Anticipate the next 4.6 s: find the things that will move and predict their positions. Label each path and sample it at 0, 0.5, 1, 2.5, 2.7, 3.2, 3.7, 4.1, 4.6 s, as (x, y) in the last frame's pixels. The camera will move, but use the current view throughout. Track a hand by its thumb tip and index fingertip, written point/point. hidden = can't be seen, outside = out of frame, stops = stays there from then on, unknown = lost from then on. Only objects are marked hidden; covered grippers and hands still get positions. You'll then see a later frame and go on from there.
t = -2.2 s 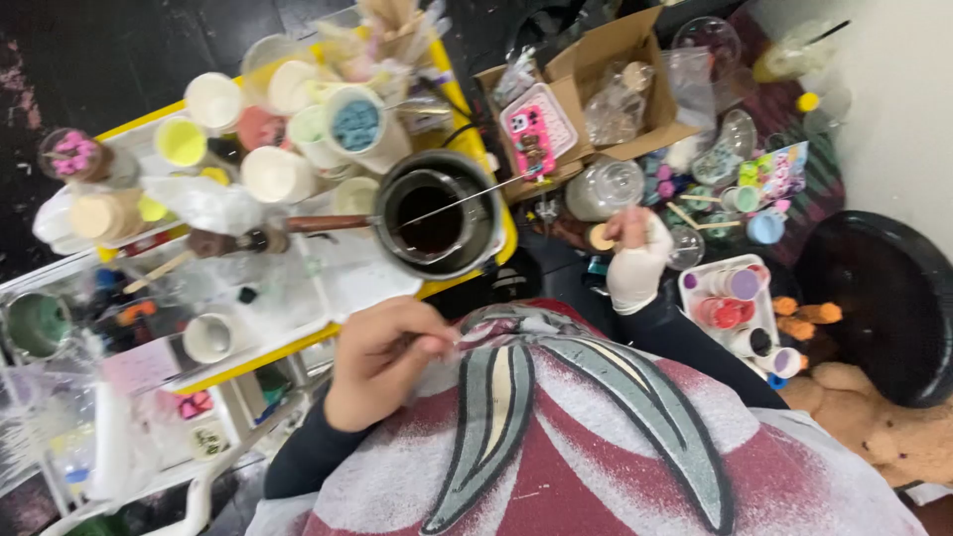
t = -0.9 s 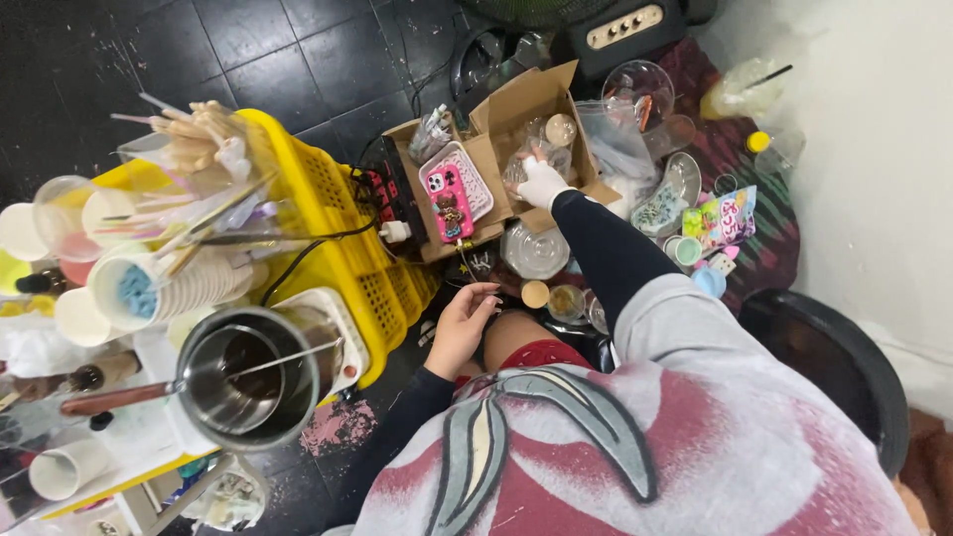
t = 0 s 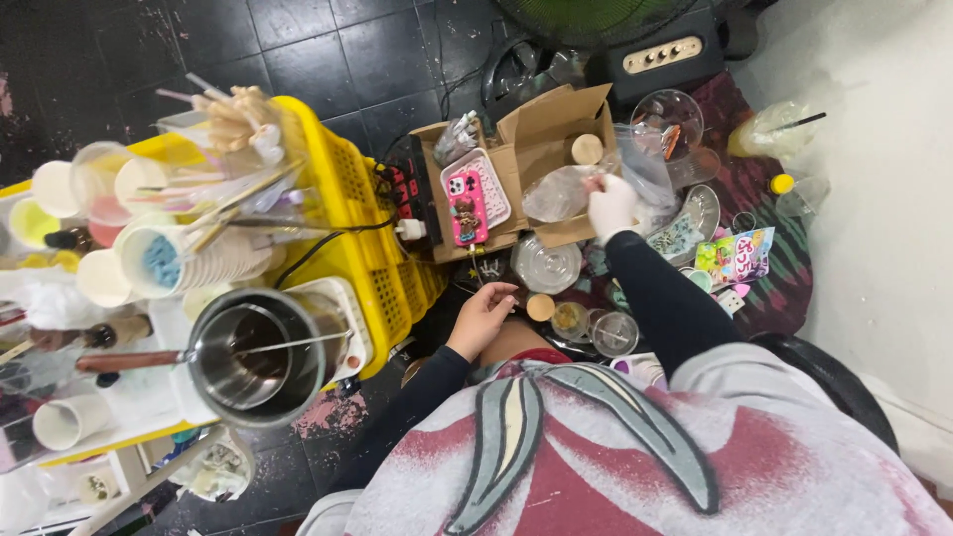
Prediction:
clear plastic bag of small parts: (560, 194) (704, 226) hidden (568, 348) (576, 356) (559, 351) (533, 343) (536, 347) (540, 353)
left hand: (511, 300)/(515, 290) (546, 351)/(554, 343) (583, 365)/(595, 361) (508, 317)/(531, 305) (526, 313)/(548, 307) (546, 301)/(571, 291) (534, 284)/(565, 266) (548, 287)/(574, 276) (554, 299)/(581, 281)
right hand: (587, 185)/(586, 184) (813, 205)/(817, 218) unknown

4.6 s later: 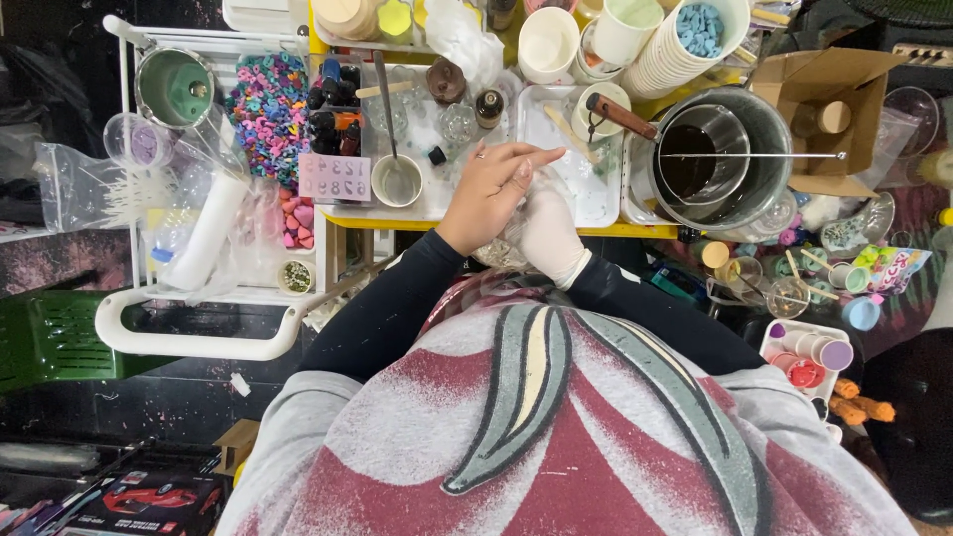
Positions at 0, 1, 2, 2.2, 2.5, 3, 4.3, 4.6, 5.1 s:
clear plastic bag of small parts: (506, 238) (509, 226) (497, 212) (501, 215) (489, 207) (481, 222) (484, 216) (494, 217) (502, 206)
left hand: (528, 165)/(558, 154) (545, 190)/(558, 158) (453, 184)/(483, 180) (449, 182)/(482, 170) (424, 172)/(485, 163) (443, 170)/(501, 188) (476, 176)/(549, 184) (434, 188)/(496, 176) (439, 210)/(488, 186)
right hand: (500, 204)/(500, 174) (492, 240)/(502, 187) (492, 263)/(516, 168) (480, 274)/(483, 196) (477, 262)/(465, 201) (505, 269)/(471, 275) (518, 261)/(484, 243) (526, 266)/(503, 237) (518, 279)/(503, 226)

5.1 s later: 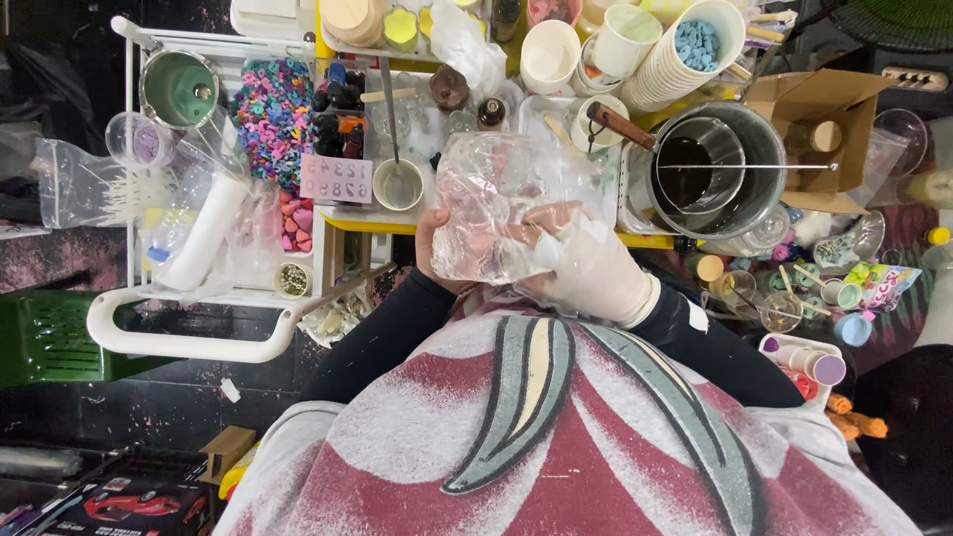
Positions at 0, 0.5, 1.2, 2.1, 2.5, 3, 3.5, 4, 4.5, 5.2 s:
clear plastic bag of small parts: (506, 208) (507, 211) (510, 212) (507, 210) (508, 210) (501, 211) (434, 217) (420, 218) (474, 214) (494, 218)
small clear plastic cup: hidden hidden hidden hidden (582, 249) (597, 244) (600, 207) (542, 182) hidden hidden
left hand: (443, 212)/(491, 189) (444, 212)/(493, 187) (443, 214)/(486, 188) (438, 213)/(483, 183) (436, 213)/(478, 184) (429, 216)/(472, 179) (366, 228)/(391, 153) (351, 231)/(372, 165) (399, 220)/(440, 177) (433, 209)/(476, 186)
right hand: (522, 281)/(509, 228) (528, 284)/(520, 248) (548, 297)/(541, 269) (541, 284)/(542, 260) (571, 281)/(570, 252) (586, 272)/(590, 235) (582, 237)/(601, 174) (529, 201)/(538, 177) (589, 219)/(595, 202) (532, 235)/(540, 165)

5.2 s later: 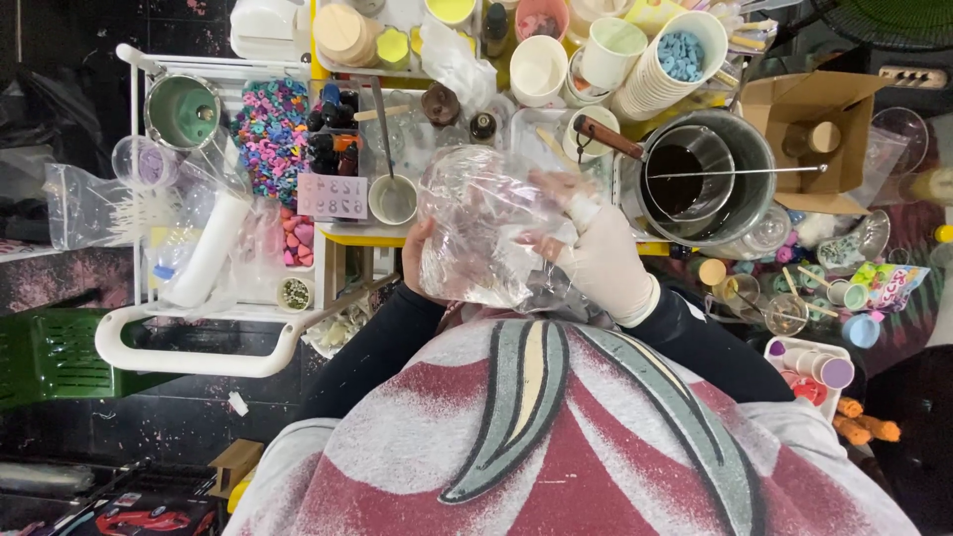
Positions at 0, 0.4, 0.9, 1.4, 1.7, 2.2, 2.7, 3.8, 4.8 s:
clear plastic bag of small parts: (488, 231) (497, 242) (504, 244) (501, 245) (508, 251) (508, 251) (500, 255) (498, 266) (502, 267)
left hand: (430, 222)/(472, 199) (444, 234)/(480, 221) (451, 236)/(494, 220) (448, 224)/(481, 221) (444, 235)/(486, 219) (458, 239)/(493, 225) (458, 235)/(490, 226) (466, 250)/(488, 243) (467, 252)/(493, 239)
right hand: (524, 247)/(531, 179) (510, 239)/(516, 183) (514, 215)/(519, 174) (502, 228)/(514, 170) (500, 236)/(515, 189) (495, 229)/(503, 186) (509, 232)/(494, 188) (523, 265)/(507, 240) (539, 307)/(520, 291)

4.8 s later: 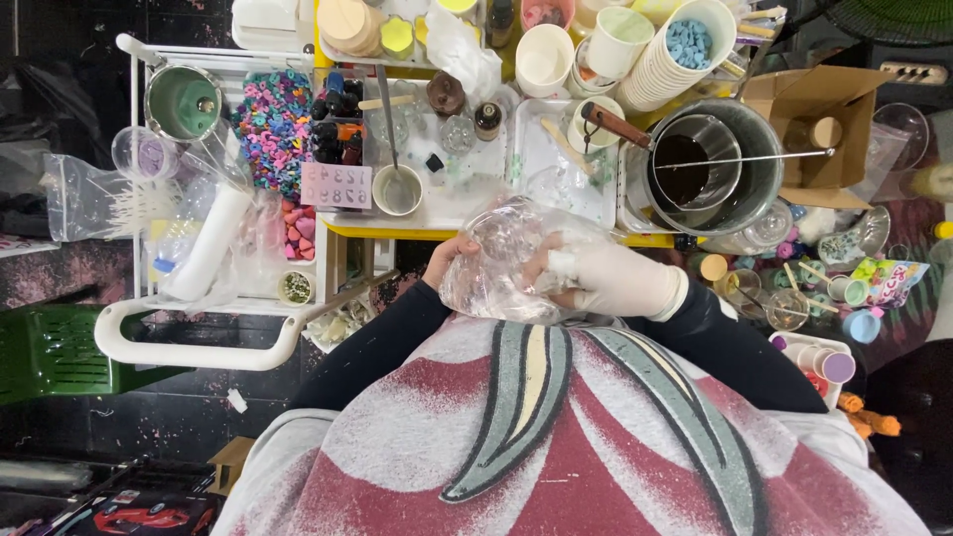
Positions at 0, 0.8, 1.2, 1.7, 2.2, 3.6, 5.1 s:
clear plastic bag of small parts: (509, 262) (510, 259) (509, 256) (510, 251) (510, 252) (456, 235) (521, 227)
small clear plastic cup: hidden (563, 251) (592, 241) (600, 240) (622, 233) (554, 189) hidden
left hand: (474, 248)/(499, 234) (470, 244)/(482, 244) (468, 240)/(496, 238) (465, 236)/(499, 230) (463, 229)/(489, 225) (402, 239)/(446, 195) (453, 253)/(475, 206)
right hand: (549, 303)/(530, 286) (542, 276)/(551, 253) (570, 261)/(576, 244) (584, 257)/(590, 238) (609, 250)/(615, 230) (549, 221)/(536, 187) (568, 258)/(586, 241)

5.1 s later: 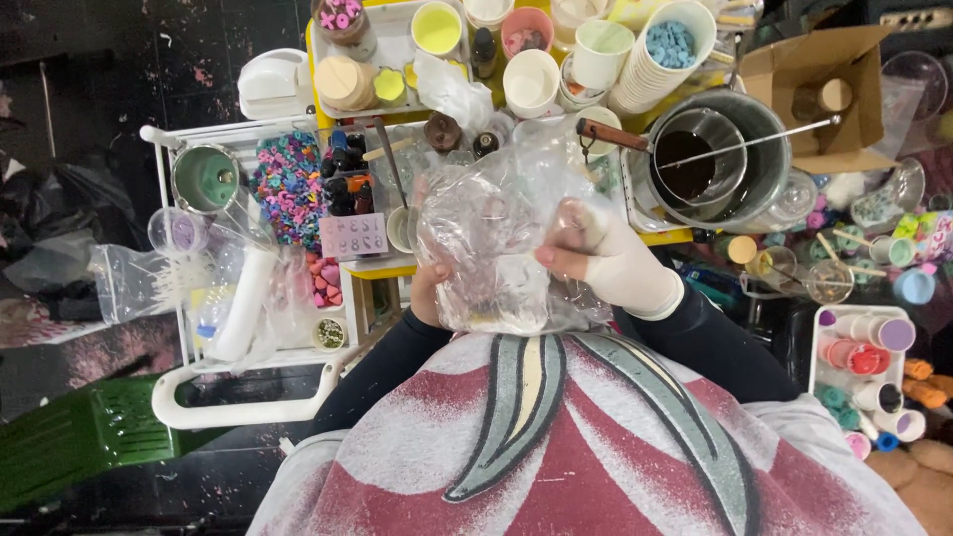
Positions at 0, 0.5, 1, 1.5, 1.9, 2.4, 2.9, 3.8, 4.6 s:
clear plastic bag of small parts: (503, 238) (900, 189) outside (855, 53) (800, 91) (797, 105) (919, 94) (919, 94) hidden
small clear plastic cup: hidden hidden hidden hidden hidden hidden hidden (614, 168) (593, 165)
left hand: (443, 272)/(462, 224) (725, 279)/(760, 236) (862, 183)/(863, 159) (829, 165)/(820, 155) (827, 160)/(822, 146) (823, 161)/(817, 152) (819, 174)/(807, 188) (654, 209)/(678, 178) (604, 168)/(597, 155)
right hand: (547, 262)/(561, 244) (872, 186)/(910, 165) outside (898, 37)/(912, 46) (833, 100)/(839, 96) (800, 125)/(795, 121) (937, 102)/(942, 93) outside outside

